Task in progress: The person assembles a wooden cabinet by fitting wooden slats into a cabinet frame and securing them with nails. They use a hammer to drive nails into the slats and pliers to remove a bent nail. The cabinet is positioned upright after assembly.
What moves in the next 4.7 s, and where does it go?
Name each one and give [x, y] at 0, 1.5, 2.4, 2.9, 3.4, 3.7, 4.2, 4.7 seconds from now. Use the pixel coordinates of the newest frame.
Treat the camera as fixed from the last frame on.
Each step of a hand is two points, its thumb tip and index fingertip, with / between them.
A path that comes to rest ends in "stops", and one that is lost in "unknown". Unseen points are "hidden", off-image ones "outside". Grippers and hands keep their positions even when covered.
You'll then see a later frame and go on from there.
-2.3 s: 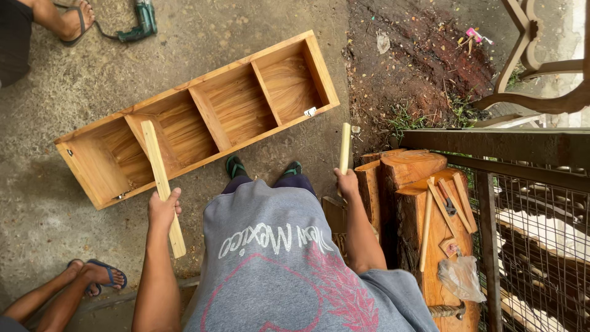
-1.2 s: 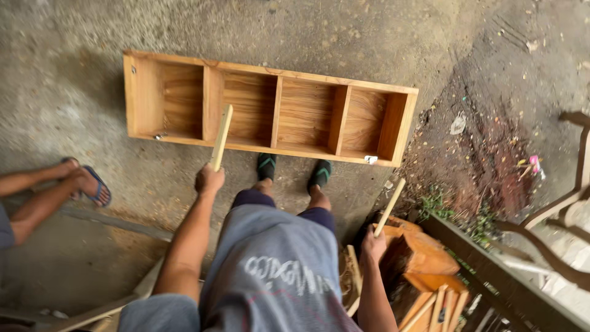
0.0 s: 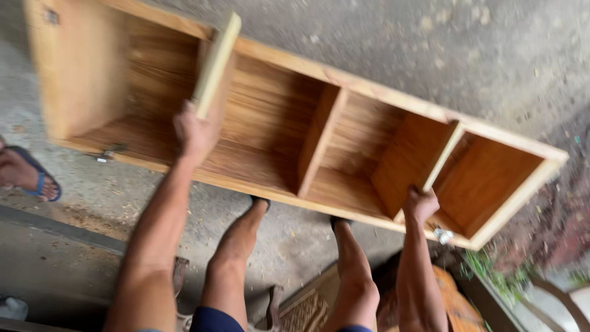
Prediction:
long pale wooden slat: [208, 83] outside outside outside outside hidden outside outside
short pale wooden slat: [441, 161] hidden outside outside outside outside outside outside
left hand: [207, 108]/[198, 108] outside outside outside outside unknown

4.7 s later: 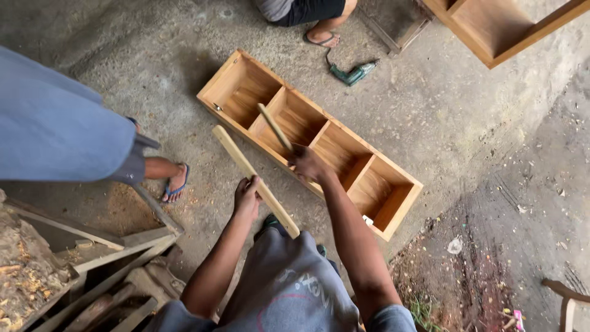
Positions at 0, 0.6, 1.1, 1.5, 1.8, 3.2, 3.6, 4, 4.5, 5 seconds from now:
long pale wooden slat: [256, 182] [264, 171] [273, 151] [272, 147] [273, 155] [280, 163] [313, 179] [415, 234] stops
short pale wooden slat: [277, 132] [341, 205] [349, 278] [352, 268] [353, 271] [363, 267] [354, 281] [351, 302] [356, 321] outside
left hand: [256, 177]/[257, 179] [258, 166]/[260, 166] [272, 147]/[273, 147] [270, 147]/[274, 147] [273, 156]/[274, 155] [299, 169]/[298, 167] [332, 183]/[331, 180] [361, 198]/[361, 193] [306, 246]/[304, 232] [308, 236]/[310, 223]
right hand: [297, 165]/[294, 162] [338, 220]/[336, 223] [340, 268]/[339, 272] [339, 264]/[339, 268] [338, 263]/[339, 267] [354, 278]/[358, 275] [342, 292]/[347, 293] [337, 313]/[340, 315] [340, 331]/outside outside

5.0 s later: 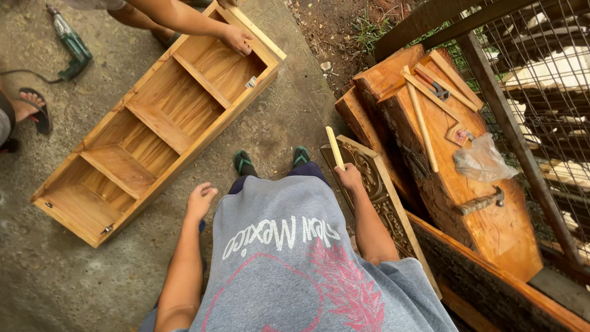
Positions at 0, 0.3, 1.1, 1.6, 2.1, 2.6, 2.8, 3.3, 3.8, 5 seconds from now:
short pale wooden slat: [336, 150] [328, 161] [326, 159] [328, 125] [325, 122] [343, 118] [342, 120] [318, 105] [309, 115] [242, 155]
short tan wooden slat: [456, 79] [456, 79] [456, 79] [456, 79] [456, 79] [456, 79] [456, 79] [456, 79] [458, 55] [233, 169]
long thin wooden strip: [421, 120] [421, 120] [421, 120] [421, 120] [421, 120] [421, 120] [421, 120] [421, 120] [421, 120] [351, 118]
left hand: [219, 186]/[211, 178] [205, 176]/[199, 168] [202, 186]/[196, 180] [234, 179]/[230, 171] [250, 176]/[245, 170] [323, 153]/[322, 155] [323, 152]/[322, 153] [305, 129]/[304, 133] [303, 133]/[300, 131] [248, 182]/[239, 186]
right hand: [333, 166]/[340, 167] [324, 177]/[332, 178] [323, 176]/[331, 175] [327, 144]/[322, 144] [323, 133]/[313, 133] [330, 139]/[324, 138] [329, 141]/[324, 139] [429, 93]/[432, 92] [461, 60]/[463, 44] [359, 108]/[353, 108]

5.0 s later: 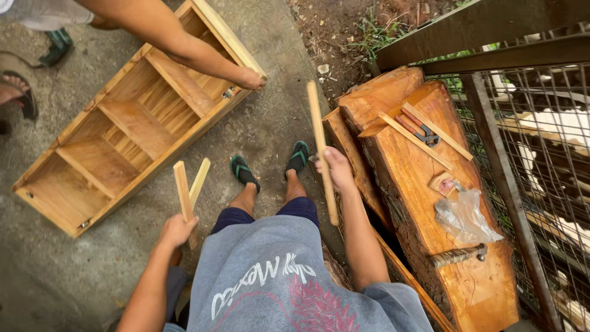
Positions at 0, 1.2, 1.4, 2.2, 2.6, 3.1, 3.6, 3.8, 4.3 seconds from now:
short pale wooden slat: [196, 187] [176, 214] [178, 208] [176, 198] [178, 197] [182, 194] [185, 192] [184, 192] [202, 177]
short tan wooden slat: [185, 203] [167, 227] [168, 223] [164, 216] [165, 214] [169, 212] [170, 210] [170, 208] [184, 191]
long thin wooden strip: [324, 152] [231, 49] stops
left hand: [198, 219]/[191, 221] [181, 238]/[179, 242] [182, 233]/[180, 237] [181, 227]/[178, 228] [183, 227]/[180, 230] [186, 225]/[183, 230] [188, 223]/[183, 226] [188, 222]/[184, 227] [199, 212]/[194, 211]
right hand: [324, 152]/[319, 150] [271, 144]/[275, 135] [279, 162]/[283, 155] [302, 186]/[306, 183] [306, 182]/[310, 178] [310, 181]/[314, 177] [311, 180]/[314, 177] [311, 180]/[314, 176] [296, 147]/[302, 140]

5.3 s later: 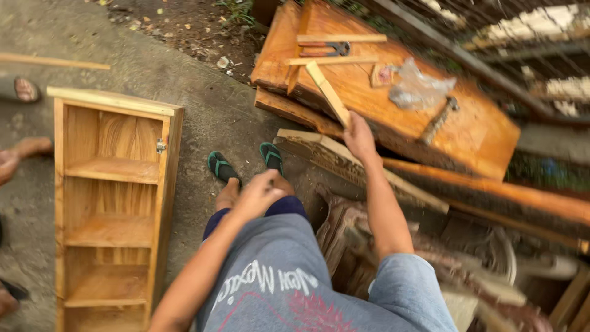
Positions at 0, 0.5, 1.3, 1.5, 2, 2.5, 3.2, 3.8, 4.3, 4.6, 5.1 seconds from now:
long pale wooden slat: [111, 101] [111, 101] [94, 99] [88, 96] [87, 96] [96, 117] [231, 108] [259, 113] [282, 103] [346, 68] [378, 64]
short pale wooden slat: [327, 94] [325, 83] [314, 76] stops
short tan wooden slat: [336, 106] [347, 91] stops
long thin wooden strip: [51, 61] [51, 61] [51, 61] [51, 61] [71, 69] [184, 57] [317, 59] [315, 66] stops
clear plastic bag of nails: [419, 87] [419, 87] [419, 87] [419, 87] [419, 87] [419, 87] [419, 87] [419, 104] stops
left hand: [274, 191]/[269, 172] [122, 140]/[112, 138] [108, 101]/[113, 114] [107, 94]/[109, 107] [112, 96]/[113, 109] [114, 127]/[116, 130] [228, 115]/[225, 120] [249, 122]/[246, 122] [275, 122]/[269, 121] [337, 96]/[332, 94] [372, 75]/[365, 74]
right hand: [344, 130]/[350, 112] [341, 99]/[344, 80] [160, 89]/[165, 84] [126, 78]/[130, 73] [109, 79]/[111, 74] [256, 108]/[257, 103] [373, 94]/[379, 85] [420, 117]/[420, 115] [411, 66]/[412, 64] [405, 89]/[406, 84] [394, 87]/[396, 85]

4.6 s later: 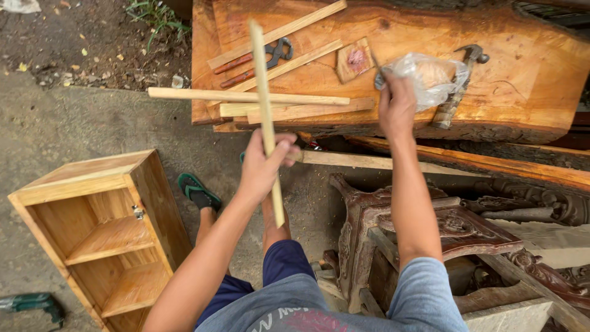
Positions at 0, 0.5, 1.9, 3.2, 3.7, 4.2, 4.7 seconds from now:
long pale wooden slat: [267, 124] [329, 83] [343, 82] [382, 61] [298, 155] hidden hidden
flat metal blade: [378, 67] [375, 56] [383, 76] [366, 86] [288, 153] hidden hidden
wooden cabinet frame with shelves: [120, 272] [120, 272] [120, 272] [120, 272] [120, 272] [125, 300] [143, 295]
left hand: [283, 141]/[279, 136] [332, 83]/[324, 80] [345, 84]/[335, 76] [223, 211]/[213, 196] [180, 275]/[169, 276] [181, 281]/[173, 280] [195, 296]/[195, 295]
right hand: [389, 82]/[389, 73] [377, 72]/[378, 69] [383, 87]/[382, 78] [396, 100]/[413, 87] [195, 207]/[186, 193] [144, 191]/[129, 192] [146, 195]/[140, 193]

